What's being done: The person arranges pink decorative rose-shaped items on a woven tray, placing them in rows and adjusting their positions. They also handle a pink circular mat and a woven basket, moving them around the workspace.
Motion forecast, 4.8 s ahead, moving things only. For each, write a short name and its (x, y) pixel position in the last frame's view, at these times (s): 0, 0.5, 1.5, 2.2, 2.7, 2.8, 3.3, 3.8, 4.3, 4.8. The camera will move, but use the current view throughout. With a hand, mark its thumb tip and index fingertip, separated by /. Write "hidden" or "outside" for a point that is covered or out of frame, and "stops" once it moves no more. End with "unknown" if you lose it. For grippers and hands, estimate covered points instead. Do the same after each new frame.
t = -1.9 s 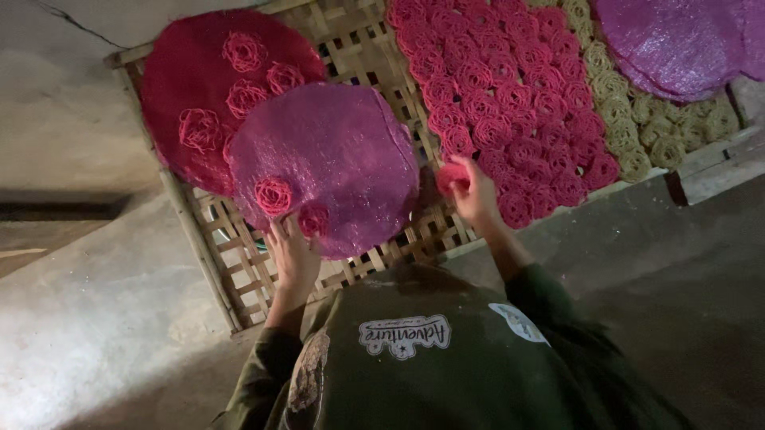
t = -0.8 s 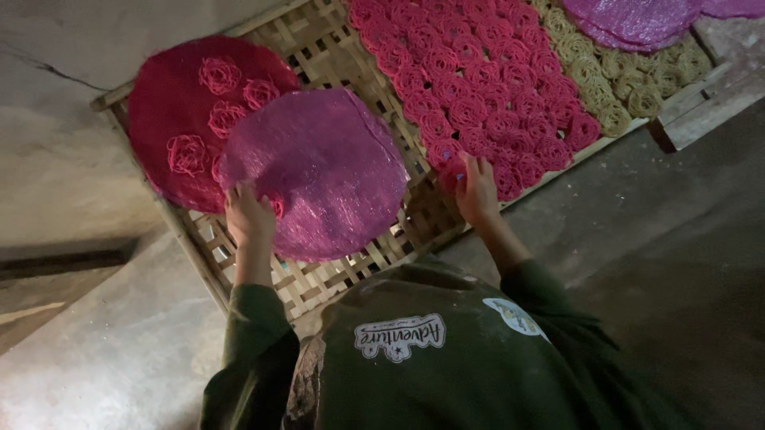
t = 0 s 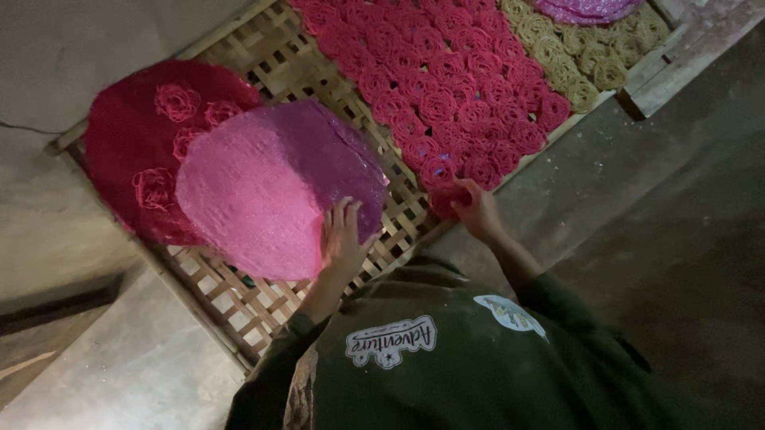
purple round plastic mat: (282, 189) (285, 192) outside outside stops
purple round plastic mat: hidden (341, 229) (341, 229) (293, 197) (297, 201) (297, 201) (287, 192) stops
pink rose-shaped coil: hidden hidden (288, 137) (305, 141) (269, 20) (272, 20) (259, 10) stops
pink rose-shaped coil: hidden hidden (241, 141) (241, 141) (238, 141) (240, 139) (276, 92) (283, 36) stops
pink rose-shaped coil: hidden hidden (222, 182) (222, 182) (222, 182) (222, 182) (222, 182) (227, 189) (234, 178) (302, 72)
left hand: (378, 237)/(356, 202) (305, 209)/(306, 206) (305, 219)/(284, 213) (259, 166)/(235, 160) (260, 148)/(249, 148) (259, 149)/(248, 148) (266, 116)/(256, 112) (240, 193)/(221, 192) (248, 183)/(227, 180) (285, 190)/(253, 175)
right hand: (453, 202)/(455, 185) (420, 190)/(418, 171) outside (318, 143)/(310, 138) (268, 19)/(267, 3) (271, 21)/outside (277, 89)/(275, 98) (290, 41)/(271, 20) (289, 157)/(283, 155) (309, 76)/(297, 64)

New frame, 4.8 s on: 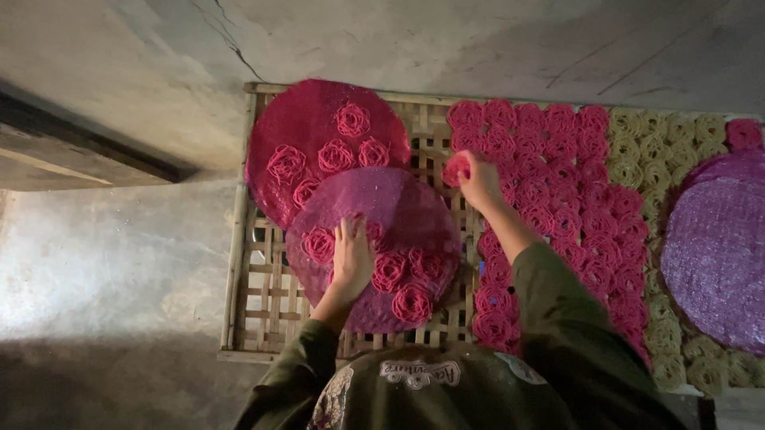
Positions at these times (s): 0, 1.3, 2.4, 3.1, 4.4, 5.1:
purple round plastic mat: (374, 248) (374, 248) (382, 248) (345, 260) (333, 247) (351, 273)
pink rose-shaped coil: (368, 235) (466, 193) (466, 193) hidden hidden hidden
pink rose-shaped coil: (388, 270) (406, 273) (469, 218) hidden hidden hidden
pink rose-shaped coil: (319, 244) (319, 244) (353, 255) (457, 245) hidden hidden
pink rose-shaped coil: (428, 263) (428, 263) (428, 263) (428, 263) (462, 264) (468, 268)
pink rose-shaped coil: (411, 302) (411, 302) (411, 302) (411, 302) (411, 302) (445, 304)
left hand: (372, 240)/(361, 213) (404, 282)/(397, 261) (315, 257)/(325, 245) (302, 247)/(278, 222) (301, 282)/(296, 266) (312, 275)/(301, 250)
right hand: (458, 171)/(456, 157) (420, 259)/(419, 266) (352, 256)/(352, 248) (450, 241)/(455, 227) (452, 267)/(462, 254) (445, 297)/(448, 287)

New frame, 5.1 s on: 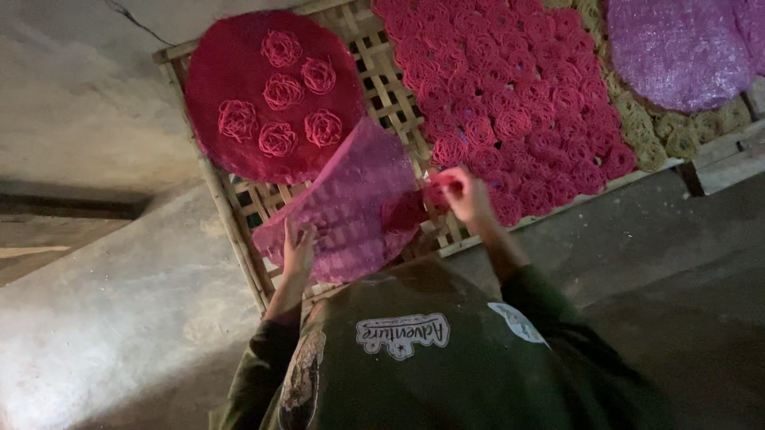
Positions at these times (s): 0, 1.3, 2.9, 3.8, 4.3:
purple round plastic mat: (347, 209) (338, 200) (625, 37) (612, 46) (612, 46)
red round plastic mat: (275, 96) (275, 96) (275, 96) (275, 96) (261, 103)
pink rose-shaped coil: (442, 189) (459, 185) hidden hidden hidden
pink rose-shaped coil: (323, 128) hidden (282, 130) (457, 229) (456, 222)
left hand: (312, 227)/(291, 211) (316, 237)/(296, 214) (291, 135)/(283, 130) (336, 177)/(328, 152) (317, 173)/(311, 145)
right hand: (440, 187)/(439, 177) (469, 205)/(479, 186) (656, 66)/(670, 57) (462, 235)/(464, 218) (458, 204)/(467, 183)

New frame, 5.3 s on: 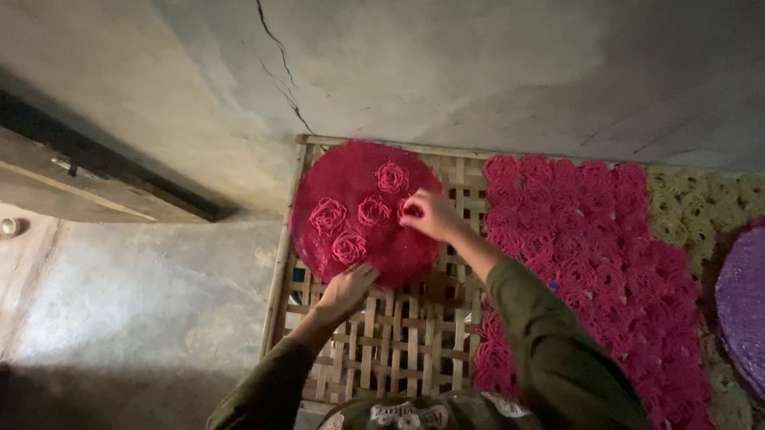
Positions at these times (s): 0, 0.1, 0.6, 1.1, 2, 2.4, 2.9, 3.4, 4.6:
red round plastic mat: (367, 215) (366, 218) (363, 230) (363, 230) (363, 230) (363, 230) (363, 230) (363, 230) (414, 257)
pink rose-shaped coil: (409, 211) (407, 214) (465, 168) stops
pink rose-shaped coil: (391, 178) (391, 178) (391, 178) (408, 183) (469, 187) stops
pink rose-shaped coil: (373, 211) (373, 211) (373, 211) (386, 219) (408, 232) (466, 208) stops
pink rose-shaped coil: (349, 247) (349, 247) (349, 247) (349, 247) (349, 247) (348, 262) (407, 270) (461, 230) hidden
pink rose-shaped coil: (327, 216) (327, 216) (327, 216) (327, 216) (327, 216) (327, 216) (327, 216) (325, 233) hidden
left hand: (364, 289)/(374, 275) (366, 292)/(377, 279) (382, 210)/(375, 199) (411, 195)/(400, 179) (410, 247)/(402, 224) (342, 268)/(339, 246) (381, 260)/(379, 249) (329, 238)/(317, 228) (409, 322)/(408, 299)
right hand: (406, 220)/(412, 210) (401, 225)/(404, 212) (466, 154)/(462, 152) (431, 181)/(428, 180) (412, 242)/(409, 239) (472, 210)/(476, 196) (406, 266)/(400, 265) (466, 235)/(467, 210) (472, 252)/(474, 255)

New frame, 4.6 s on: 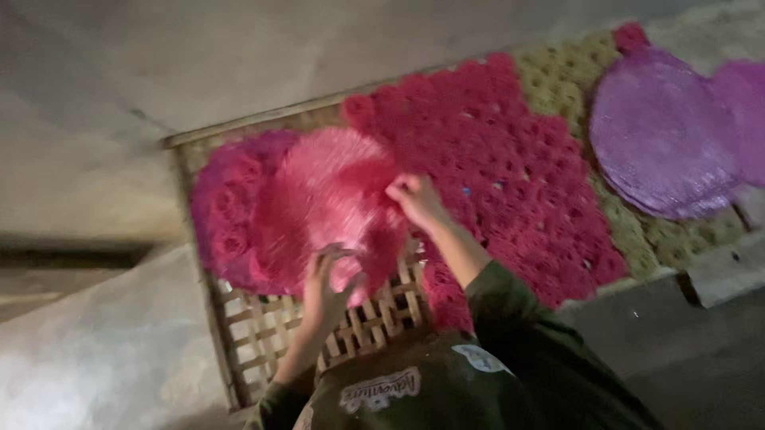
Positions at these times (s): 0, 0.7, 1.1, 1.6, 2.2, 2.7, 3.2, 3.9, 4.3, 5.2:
purple round plastic mat: (667, 137) (641, 154) (624, 166) stops
pink rose-shaped coil: hidden (338, 203) (340, 203) (397, 227) (399, 228) (399, 228) (399, 228) hidden hidden hidden
pink rose-shaped coil: hidden (331, 249) (331, 249) (339, 246) (386, 265) (403, 259) hidden hidden hidden hidden
pink rose-shaped coil: hidden hidden (295, 229) (295, 229) (295, 229) (305, 231) (383, 272) (408, 290) (418, 278) hidden
pink rose-shaped coil: hidden (266, 261) (266, 261) (266, 261) (266, 261) (266, 261) (266, 261) (316, 271) (416, 309) (415, 308)
pink rose-shaped coil: hidden (304, 193) (304, 193) (304, 193) (304, 193) (304, 193) (304, 193) (304, 193) (304, 193) (341, 216)
left hand: (355, 276)/(346, 256) (308, 221)/(304, 206) (339, 204)/(329, 186) (334, 253)/(327, 221) (369, 265)/(366, 256) (306, 230)/(293, 218) (329, 270)/(313, 255) (324, 280)/(324, 268) (325, 257)/(324, 245) (349, 217)/(348, 202)

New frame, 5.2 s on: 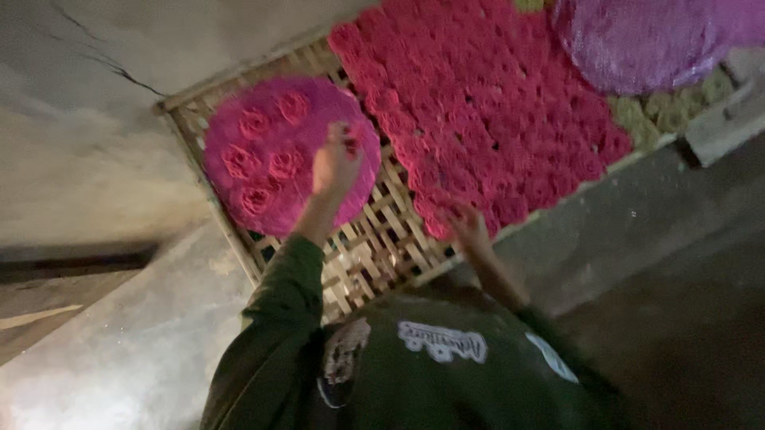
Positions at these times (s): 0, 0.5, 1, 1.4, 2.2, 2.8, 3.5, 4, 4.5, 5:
magenta round plastic mat: (292, 155) (292, 155) (294, 155) (312, 187) (312, 187) (312, 187) (312, 187) (312, 187) (312, 187) (315, 200)
pink rose-shaped coil: (350, 143) (452, 247) (448, 244) hidden hidden hidden hidden hidden hidden hidden
pink rose-shaped coil: (293, 106) (293, 106) (293, 106) (314, 137) (311, 52) (309, 45) stops
pink rose-shaped coil: (253, 123) (253, 123) (253, 123) (253, 123) (267, 152) (312, 93) (324, 63) stops
pink rose-shaped coil: (239, 161) (239, 161) (239, 161) (239, 161) (239, 161) (244, 181) (294, 152) (331, 86) (336, 88) hidden
pink rose-shaped coil: (286, 162) (286, 162) (286, 162) (309, 197) (311, 204) (311, 204) (311, 200) (312, 197) (341, 134) (344, 107)
pink rose-shaped coil: (256, 198) (256, 198) (256, 198) (256, 198) (256, 198) (256, 198) (256, 198) (256, 198) (271, 228) (278, 238)
left hand: (358, 144)/(352, 131) (369, 224)/(358, 196) (340, 224)/(340, 212) (316, 200)/(311, 191) (279, 158)/(266, 157) (272, 155)/(255, 144) (304, 167)/(283, 162) (308, 203)/(293, 198) (277, 227)/(240, 222) (277, 251)/(266, 249)
right hand: (445, 211)/(442, 201) (456, 251)/(456, 233) (394, 179)/(391, 161) (328, 147)/(321, 136) (310, 46)/(311, 31) (316, 95)/(313, 85) (308, 157)/(306, 164) (338, 85)/(328, 65) (346, 132)/(340, 127) (345, 112)/(336, 94)

